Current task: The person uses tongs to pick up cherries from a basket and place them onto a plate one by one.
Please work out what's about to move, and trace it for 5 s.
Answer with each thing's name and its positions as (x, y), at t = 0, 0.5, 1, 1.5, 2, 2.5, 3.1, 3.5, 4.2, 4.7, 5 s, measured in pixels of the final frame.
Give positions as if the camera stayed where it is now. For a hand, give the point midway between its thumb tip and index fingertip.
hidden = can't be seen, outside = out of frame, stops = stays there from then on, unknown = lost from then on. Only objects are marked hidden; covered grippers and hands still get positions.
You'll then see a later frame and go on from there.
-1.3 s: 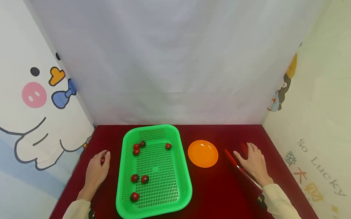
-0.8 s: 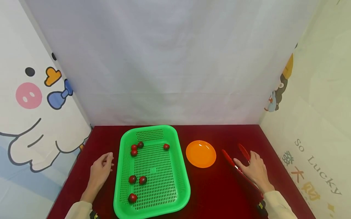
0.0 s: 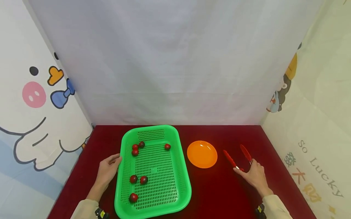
red and metal tongs: (246, 172) (246, 171) (250, 169) (249, 163) (244, 158) (238, 153) (229, 149) (221, 149) (208, 150) (202, 152) (197, 153)
right hand: (238, 161) (237, 162) (241, 159) (240, 152) (235, 148) (228, 145) (219, 143) (210, 143) (197, 145) (190, 148) (186, 149)

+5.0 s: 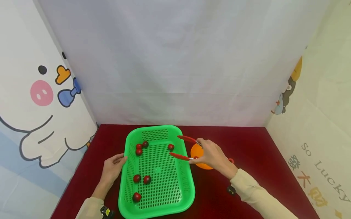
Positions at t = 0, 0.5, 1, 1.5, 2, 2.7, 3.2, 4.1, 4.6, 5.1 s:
red and metal tongs: (201, 154) (193, 158) (186, 163) (180, 167) (176, 171) (170, 171) (170, 172) (177, 171) (182, 168) (188, 164)
dark red cherry: (147, 179) (147, 179) (147, 179) (147, 179) (147, 179) (147, 179) (147, 179) (153, 173) (158, 169) (162, 160)
right hand: (190, 150) (181, 155) (175, 160) (169, 166) (165, 172) (162, 175) (162, 175) (167, 171) (172, 168) (177, 162)

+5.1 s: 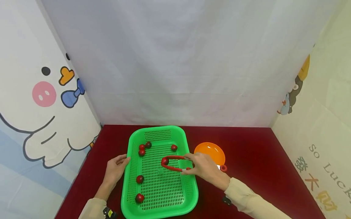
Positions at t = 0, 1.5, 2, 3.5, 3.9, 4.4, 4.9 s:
red and metal tongs: (191, 165) (216, 157) (225, 161) (236, 171) (236, 169) (236, 168) (235, 166)
dark red cherry: (165, 161) (191, 145) (202, 147) (214, 159) stops
right hand: (180, 163) (204, 153) (213, 156) (224, 165) (223, 165) (223, 165) (222, 162)

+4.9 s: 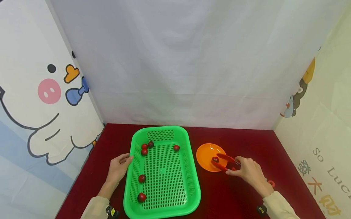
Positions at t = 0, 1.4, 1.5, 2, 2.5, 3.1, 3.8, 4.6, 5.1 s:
red and metal tongs: (237, 168) (224, 149) (222, 148) (213, 145) (206, 144) (199, 146) (194, 148) (189, 147) (188, 147)
right hand: (225, 164) (212, 145) (211, 144) (202, 142) (195, 142) (189, 145) (184, 148) stops

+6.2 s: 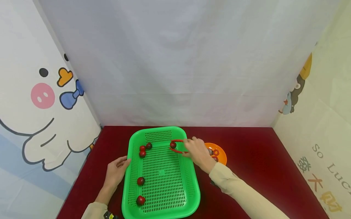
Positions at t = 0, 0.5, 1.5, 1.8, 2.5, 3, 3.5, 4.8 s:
red and metal tongs: (191, 148) (192, 149) (203, 149) (209, 149) (218, 155) (223, 163) (225, 171) (226, 171)
red cherry: (173, 145) (172, 141) (183, 135) (189, 135) (198, 139) (201, 149) (203, 159) (203, 161)
right hand: (182, 148) (183, 147) (194, 145) (200, 146) (208, 150) (213, 159) (214, 166) (214, 166)

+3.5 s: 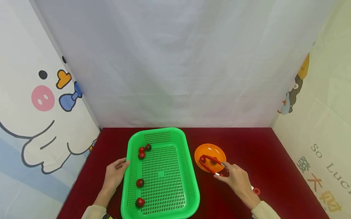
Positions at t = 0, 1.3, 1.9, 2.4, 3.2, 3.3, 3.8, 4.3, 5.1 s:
red and metal tongs: (225, 172) (226, 172) (223, 166) (217, 162) (202, 162) (199, 162) (189, 166) (181, 173) (170, 183)
right hand: (213, 167) (213, 167) (212, 161) (207, 156) (192, 158) (189, 160) (178, 163) (171, 169) (162, 185)

